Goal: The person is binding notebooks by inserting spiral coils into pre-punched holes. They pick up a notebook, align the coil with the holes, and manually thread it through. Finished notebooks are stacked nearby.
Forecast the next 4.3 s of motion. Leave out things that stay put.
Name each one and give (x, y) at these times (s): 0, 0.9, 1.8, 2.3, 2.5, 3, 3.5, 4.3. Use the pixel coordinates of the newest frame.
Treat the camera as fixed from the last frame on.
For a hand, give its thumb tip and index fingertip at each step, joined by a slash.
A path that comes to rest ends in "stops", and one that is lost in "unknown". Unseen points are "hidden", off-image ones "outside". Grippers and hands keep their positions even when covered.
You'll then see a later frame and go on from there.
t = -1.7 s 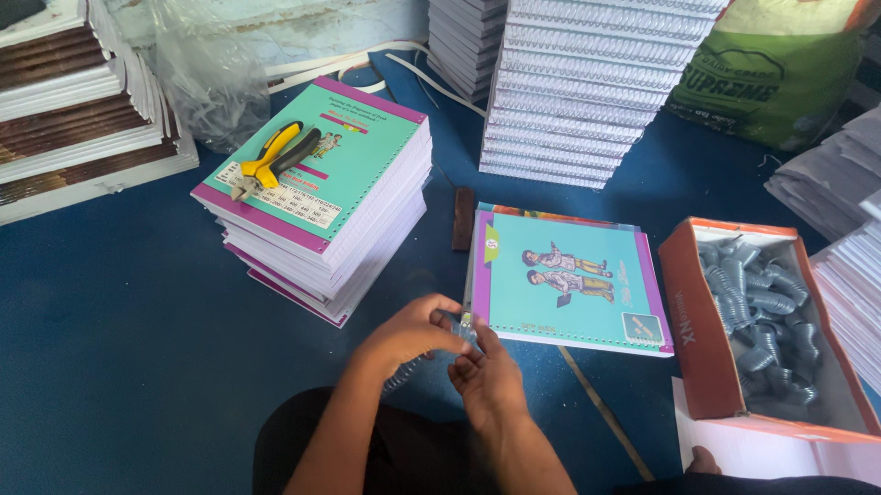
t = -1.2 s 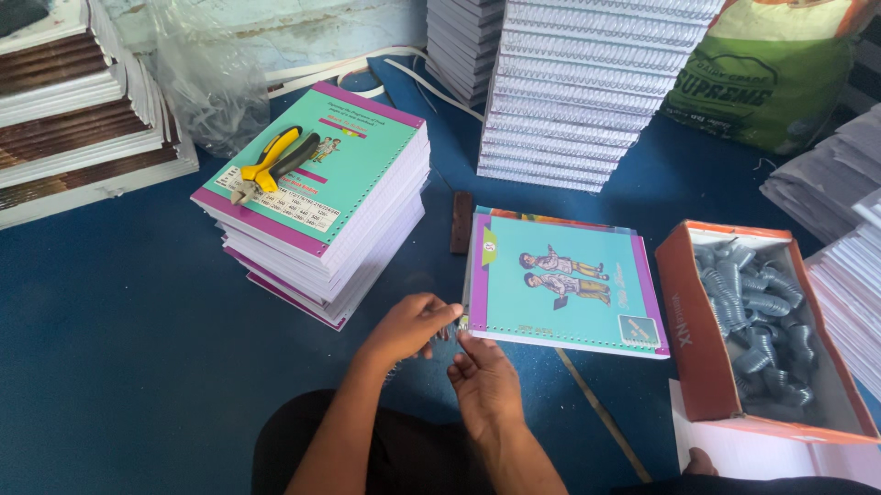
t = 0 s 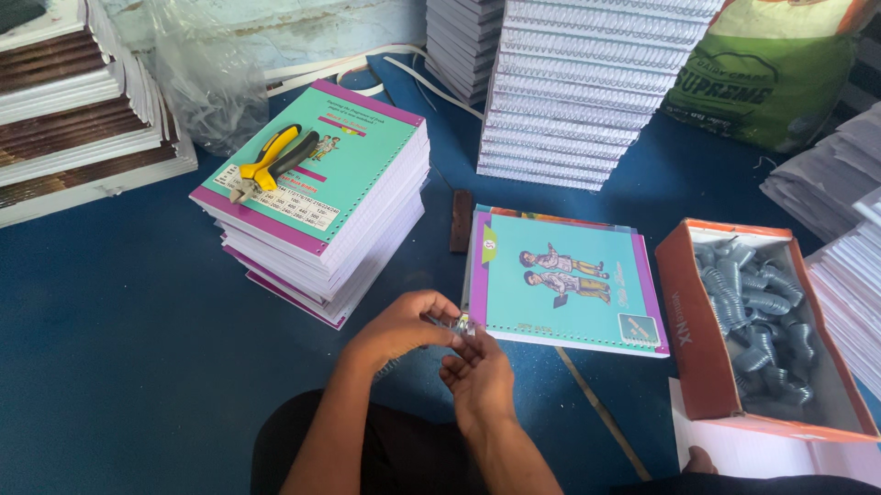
right hand: (483, 329)/(459, 330) (480, 322)/(465, 334) (476, 323)/(465, 332) (490, 325)/(465, 336) (490, 327)/(468, 327) (479, 327)/(472, 320) stops

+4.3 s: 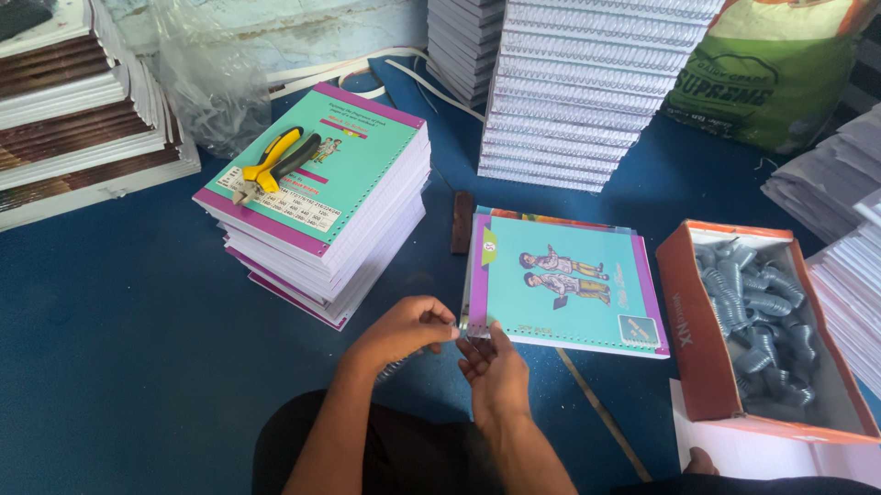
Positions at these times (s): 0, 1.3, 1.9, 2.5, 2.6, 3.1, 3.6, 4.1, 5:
left hand: (456, 332)/(453, 324) (454, 320)/(448, 308) (459, 322)/(450, 330) (456, 324)/(454, 330) (457, 315)/(454, 330) (457, 320)/(451, 320) (456, 318)/(452, 316) (456, 327)/(452, 308) (462, 338)/(456, 307)
right hand: (498, 323)/(478, 323) (498, 324)/(478, 324) (500, 325)/(480, 322) (500, 320)/(481, 334) (500, 321)/(490, 322) (485, 327)/(485, 320) (508, 324)/(489, 324) stops

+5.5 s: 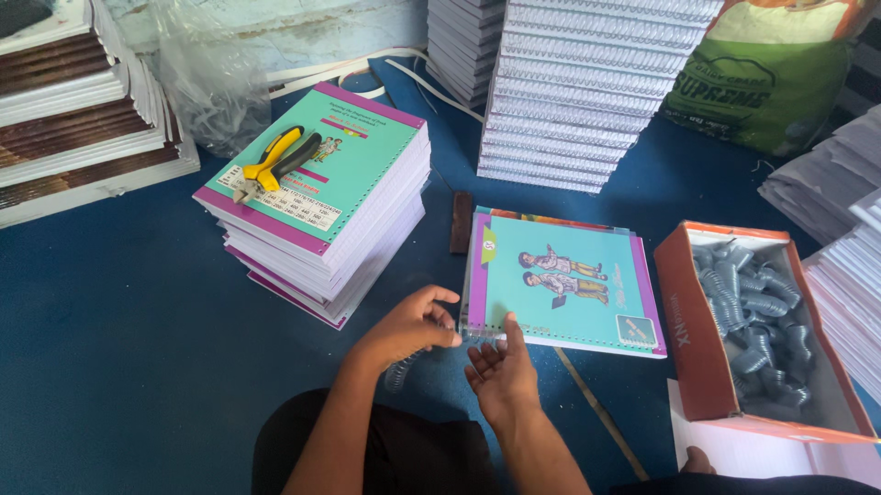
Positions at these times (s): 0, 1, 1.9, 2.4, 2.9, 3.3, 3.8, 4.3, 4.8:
clear plastic spiral coil: (427, 346) (432, 343) (433, 345) (431, 339) (434, 340) (434, 341) (440, 332) (442, 330) (441, 339)
left hand: (461, 339)/(456, 302) (454, 346)/(458, 308) (458, 321)/(452, 309) (458, 315)/(453, 311) (458, 317)/(452, 307) (463, 337)/(451, 308) (449, 319)/(451, 313) (460, 345)/(459, 308) (461, 319)/(459, 317)
right hand: (514, 320)/(492, 337) (524, 322)/(495, 322) (503, 327)/(501, 317) (505, 324)/(496, 324) (520, 325)/(497, 324) (531, 332)/(505, 326) (528, 321)/(502, 330) (528, 327)/(503, 324) (506, 322)/(494, 319)

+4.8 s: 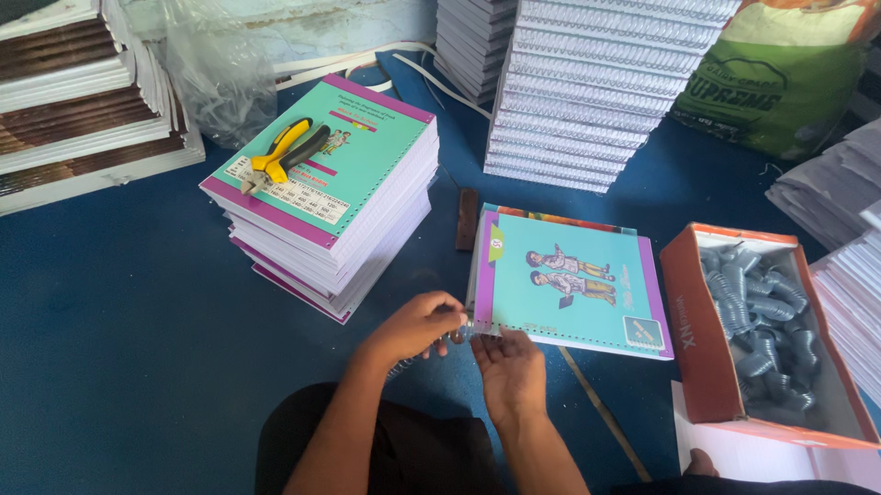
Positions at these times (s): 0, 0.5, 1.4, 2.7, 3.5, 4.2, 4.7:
left hand: (466, 318)/(464, 315) (469, 321)/(464, 302) (469, 329)/(461, 293) (476, 339)/(464, 301) (472, 342)/(467, 311) (484, 312)/(476, 315) (472, 317)/(462, 308)
right hand: (512, 321)/(498, 318) (506, 322)/(503, 313) (516, 315)/(503, 328) (540, 313)/(516, 324) (542, 324)/(524, 324) (537, 322)/(521, 330) (517, 326)/(516, 319)

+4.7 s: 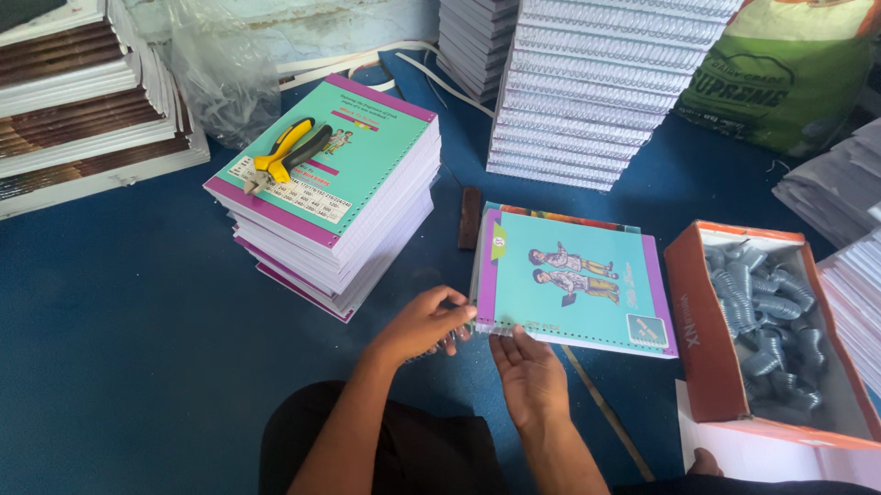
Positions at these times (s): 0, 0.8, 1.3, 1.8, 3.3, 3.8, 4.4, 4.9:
left hand: (475, 316)/(465, 307) (467, 328)/(461, 298) (468, 331)/(461, 299) (467, 338)/(464, 304) (482, 298)/(481, 320) (474, 295)/(468, 302) (474, 314)/(466, 304) (469, 308)/(464, 301)
right hand: (520, 325)/(519, 318) (521, 316)/(510, 328) (522, 314)/(510, 328) (533, 317)/(514, 333) (545, 329)/(516, 331) (548, 328)/(517, 332) (527, 322)/(519, 315) (519, 321)/(516, 315)

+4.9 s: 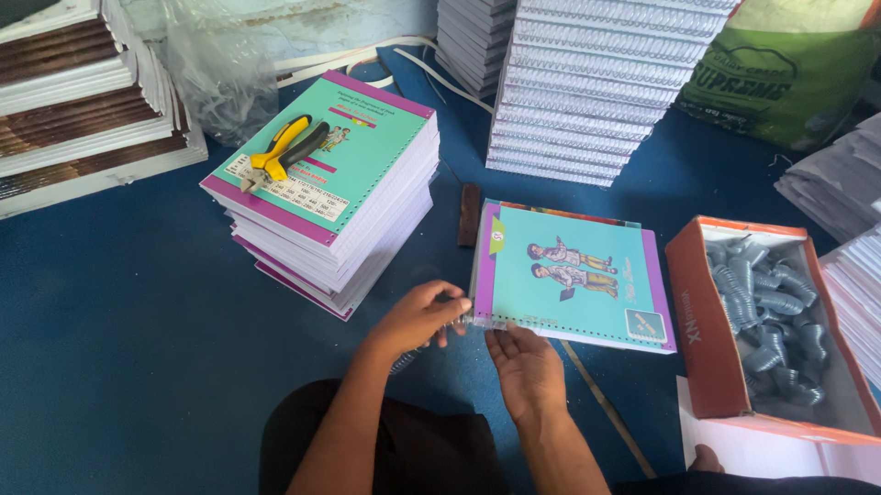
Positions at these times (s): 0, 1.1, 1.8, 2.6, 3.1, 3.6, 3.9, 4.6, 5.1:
clear plastic spiral coil: (453, 326) (446, 327) (459, 312) (461, 324) (461, 317) (474, 326) stops
left hand: (467, 305)/(462, 298) (464, 303)/(461, 292) (469, 325)/(468, 301) (487, 316)/(491, 321) (489, 313)/(485, 307) (483, 310)/(482, 305) (494, 305)/(491, 313) (477, 306)/(474, 312) (483, 309)/(475, 316)
right hand: (517, 318)/(514, 311) (517, 319)/(513, 314) (550, 319)/(524, 319) (547, 307)/(520, 324) (539, 323)/(530, 317) (540, 320)/(529, 321) (532, 324)/(530, 316) (533, 325)/(530, 323) (560, 330)/(540, 323)

